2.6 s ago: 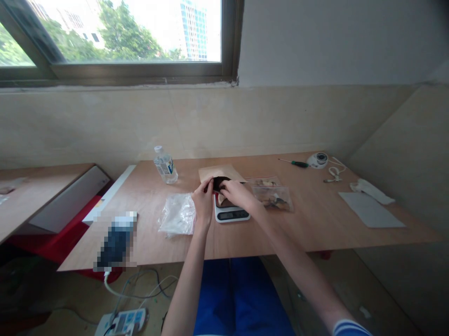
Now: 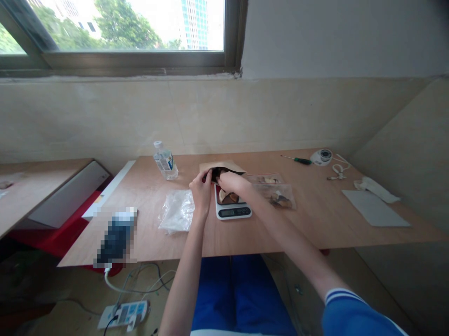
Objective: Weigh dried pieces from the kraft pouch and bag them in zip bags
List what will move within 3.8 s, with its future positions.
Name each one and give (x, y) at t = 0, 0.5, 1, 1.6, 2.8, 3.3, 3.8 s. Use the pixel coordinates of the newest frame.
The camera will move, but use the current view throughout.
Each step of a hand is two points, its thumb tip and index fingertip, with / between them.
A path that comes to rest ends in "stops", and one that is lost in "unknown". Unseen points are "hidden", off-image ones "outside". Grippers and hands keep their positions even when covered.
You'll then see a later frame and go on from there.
kraft paper pouch with red label: (220, 170) (221, 170) (220, 170) (213, 167) hidden hidden (207, 158)
left hand: (211, 172)/(214, 170) (214, 173)/(216, 172) (211, 174)/(214, 171) (197, 161)/(199, 162) unknown

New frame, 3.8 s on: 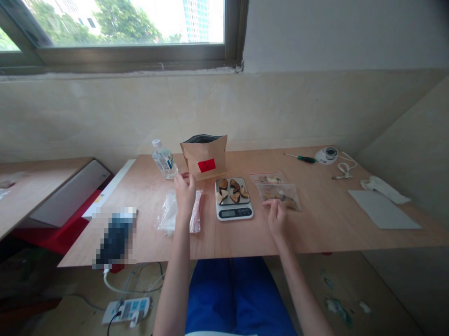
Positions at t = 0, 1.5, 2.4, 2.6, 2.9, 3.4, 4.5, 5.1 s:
clear zip bag: hidden (190, 202) (194, 198) (193, 195) (195, 198) (211, 193) (212, 198) (216, 199)
left hand: (193, 181)/(192, 180) (205, 213)/(203, 217) (189, 200)/(187, 203) (189, 195)/(188, 194) (189, 200)/(187, 193) (209, 200)/(213, 193) (201, 200)/(204, 192) (206, 199)/(209, 192)
right hand: (275, 202)/(265, 207) (205, 215)/(203, 214) (224, 193)/(220, 189) (219, 203)/(215, 193) (220, 203)/(218, 196) (227, 192)/(221, 186) (233, 196)/(242, 183) (248, 189)/(247, 183)

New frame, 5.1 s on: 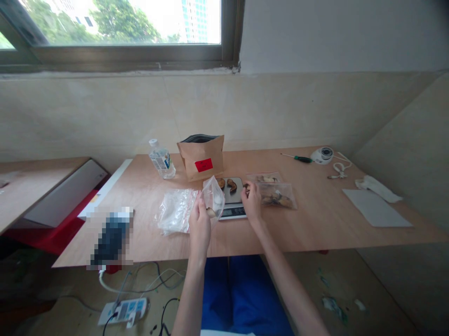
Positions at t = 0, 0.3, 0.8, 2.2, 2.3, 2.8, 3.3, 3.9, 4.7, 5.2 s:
clear zip bag: (213, 198) (217, 200) (213, 200) hidden (212, 198) (215, 197) (229, 202) (235, 214) stops
batch of dried brown slices: (231, 189) (225, 196) (212, 205) (215, 201) (214, 205) (216, 199) (230, 205) (235, 222) (232, 217) (233, 217)
left hand: (202, 199)/(206, 192) (206, 197)/(215, 194) (201, 198)/(206, 190) unknown
right hand: (245, 188)/(244, 182) (223, 190)/(220, 187) (225, 184)/(218, 181) (211, 193)/(205, 191) (210, 193)/(202, 186) (224, 214)/(224, 194) (255, 201)/(243, 192) (264, 203)/(253, 201) (254, 202)/(249, 201) (253, 202)/(250, 202)

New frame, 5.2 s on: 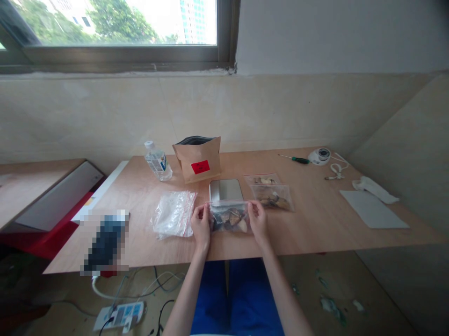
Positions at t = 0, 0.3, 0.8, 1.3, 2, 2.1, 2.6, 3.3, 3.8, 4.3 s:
left hand: (208, 206)/(210, 207) (212, 207)/(214, 208) (210, 207)/(211, 207) (210, 206)/(211, 207) (213, 208)/(210, 203) (213, 208)/(209, 203) (213, 209)/(209, 203) (215, 210)/(215, 210) stops

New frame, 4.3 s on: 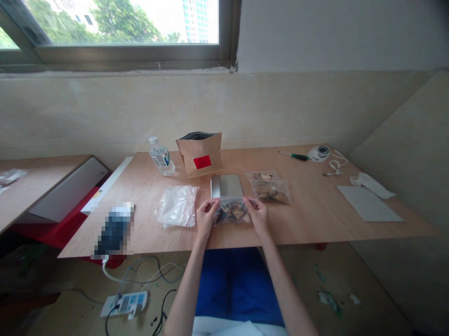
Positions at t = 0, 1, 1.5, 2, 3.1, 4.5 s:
left hand: (218, 203)/(218, 201) (219, 202)/(220, 201) (219, 200)/(220, 199) (221, 201)/(221, 199) (224, 202)/(224, 201) (228, 201)/(228, 200)
right hand: (245, 200)/(244, 199) (243, 201)/(242, 200) (241, 199)/(240, 198) (239, 199)/(239, 198) (237, 201)/(236, 201) (232, 199)/(232, 200)

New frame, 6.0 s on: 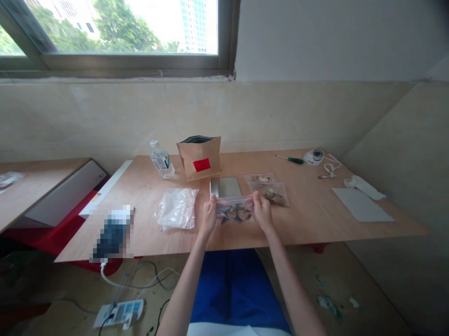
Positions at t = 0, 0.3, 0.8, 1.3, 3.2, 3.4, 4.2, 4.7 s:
kraft paper pouch with red label: (200, 158) (200, 158) (200, 158) (201, 157) (208, 176) stops
clear zip bag: (234, 210) (269, 200) (266, 194) stops
batch of dried brown slices: (234, 215) (270, 206) (267, 197) stops
left hand: (213, 195)/(226, 207) (211, 200)/(222, 210) (195, 184)/(201, 181) (205, 153)/(206, 148) (205, 192)/(207, 183) (205, 190)/(206, 182) (204, 189)/(206, 181) (205, 176)/(207, 172)
right hand: (257, 192)/(246, 203) (285, 185)/(282, 191) (257, 195)/(268, 187) (252, 184)/(248, 173) (199, 187)/(196, 183) unknown

